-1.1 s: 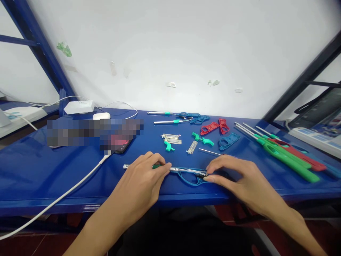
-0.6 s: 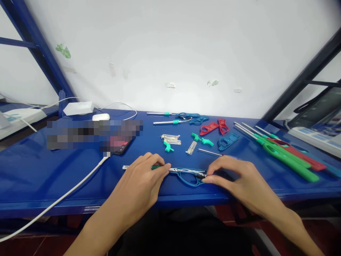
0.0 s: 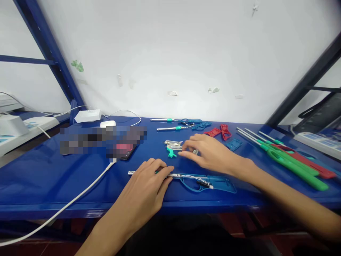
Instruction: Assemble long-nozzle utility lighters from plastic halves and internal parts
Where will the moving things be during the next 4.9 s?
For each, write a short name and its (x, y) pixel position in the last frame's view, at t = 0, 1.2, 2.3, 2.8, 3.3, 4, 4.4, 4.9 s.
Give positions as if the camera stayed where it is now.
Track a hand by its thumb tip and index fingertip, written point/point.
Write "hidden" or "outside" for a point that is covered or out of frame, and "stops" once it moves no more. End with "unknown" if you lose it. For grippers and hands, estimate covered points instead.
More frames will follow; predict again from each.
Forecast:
green plastic trigger: (171, 153) (194, 180) stops
left hand: (168, 176)/(175, 170) (177, 176)/(193, 172) (184, 173)/(191, 175) (185, 172)/(190, 175) (185, 174)/(191, 178) (183, 174)/(189, 179) stops
right hand: (180, 154)/(184, 154) (199, 174)/(201, 180) (212, 182)/(211, 185) (212, 181)/(212, 184) (213, 179)/(212, 181) (210, 180)/(210, 183) (210, 179)/(208, 181) (211, 176)/(208, 180)

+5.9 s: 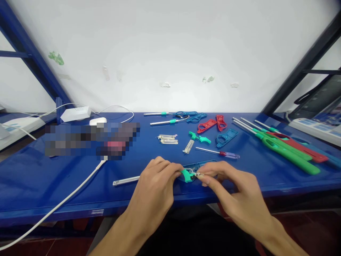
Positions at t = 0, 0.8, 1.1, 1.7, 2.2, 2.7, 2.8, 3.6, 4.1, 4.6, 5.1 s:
left hand: (175, 169)/(185, 173) (173, 170)/(184, 175) (173, 171)/(185, 174) (178, 170)/(184, 173) (173, 172)/(186, 172) (176, 171)/(186, 173) (176, 170)/(186, 171) (174, 168)/(187, 168) (164, 165)/(169, 165) (163, 162)/(172, 164) (163, 164)/(174, 163)
right hand: (202, 175)/(199, 175) (203, 179)/(196, 179) (203, 178)/(197, 181) (196, 181)/(201, 190) (201, 179)/(204, 195) (200, 177)/(200, 191) (200, 176)/(198, 183) (198, 172)/(198, 173) stops

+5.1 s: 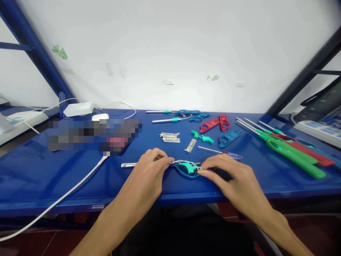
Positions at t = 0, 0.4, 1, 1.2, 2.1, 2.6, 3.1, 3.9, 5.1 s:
left hand: (165, 162)/(176, 161) (162, 163)/(176, 162) (162, 164)/(179, 161) (160, 165)/(179, 161) (163, 162)/(178, 162) (164, 160)/(174, 157) (164, 161)/(173, 163) (162, 160)/(174, 163) (173, 174)/(182, 162)

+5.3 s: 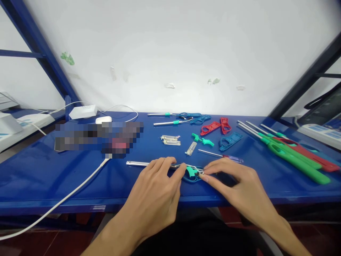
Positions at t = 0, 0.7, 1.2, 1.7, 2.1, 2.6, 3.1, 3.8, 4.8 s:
left hand: (176, 180)/(186, 164) (181, 178)/(188, 170) (191, 180)/(196, 170) (172, 173)/(193, 173) (171, 168)/(190, 172) (175, 168)/(190, 171) (176, 168)/(192, 170) (173, 169)/(193, 169) (176, 161)/(188, 161)
right hand: (203, 175)/(204, 176) (203, 176)/(202, 177) (210, 180)/(201, 179) (210, 180)/(202, 179) (210, 179)/(203, 179) (202, 170)/(202, 171) (202, 163)/(203, 169) (204, 162)/(205, 166) (202, 165)/(200, 169)

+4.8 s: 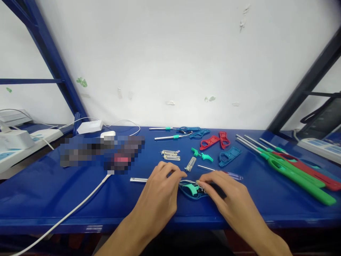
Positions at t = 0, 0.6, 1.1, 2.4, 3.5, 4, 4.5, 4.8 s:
green plastic trigger: (192, 189) (193, 192) (193, 190) (190, 190) (188, 183) (192, 190) (193, 190) (195, 192)
left hand: (177, 178)/(188, 178) (181, 185)/(189, 188) (189, 188)/(189, 188) (180, 180)/(190, 179) (178, 180)/(186, 182) (181, 184)/(191, 186) (179, 181)/(190, 185) (178, 184)/(192, 188)
right hand: (202, 183)/(200, 187) (209, 188)/(203, 182) unknown

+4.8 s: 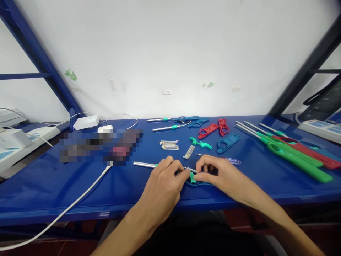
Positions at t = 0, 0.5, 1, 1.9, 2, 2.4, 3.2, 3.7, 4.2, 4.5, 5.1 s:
blue lighter half with metal nozzle and wiring: (190, 178) (193, 182) (193, 180) (190, 183) stops
green plastic trigger: (192, 178) (195, 180) (195, 179) (191, 181) (192, 183) (192, 182) (194, 184) stops
left hand: (176, 171)/(190, 174) (183, 174)/(192, 176) (177, 173)/(191, 177) (172, 181)/(187, 180) (173, 180)/(187, 180) (174, 181)/(189, 180) (179, 181)/(189, 182) (179, 179)/(188, 182) (177, 183)/(188, 184) stops
right hand: (192, 175)/(198, 176) (193, 167)/(199, 177) (198, 160)/(202, 177) (194, 175)/(197, 179) (194, 174)/(198, 180) (196, 175)/(199, 182) (202, 182)/(203, 181) (201, 178)/(199, 179) (207, 180)/(208, 180) (202, 179)/(203, 180) (199, 182)/(202, 182)

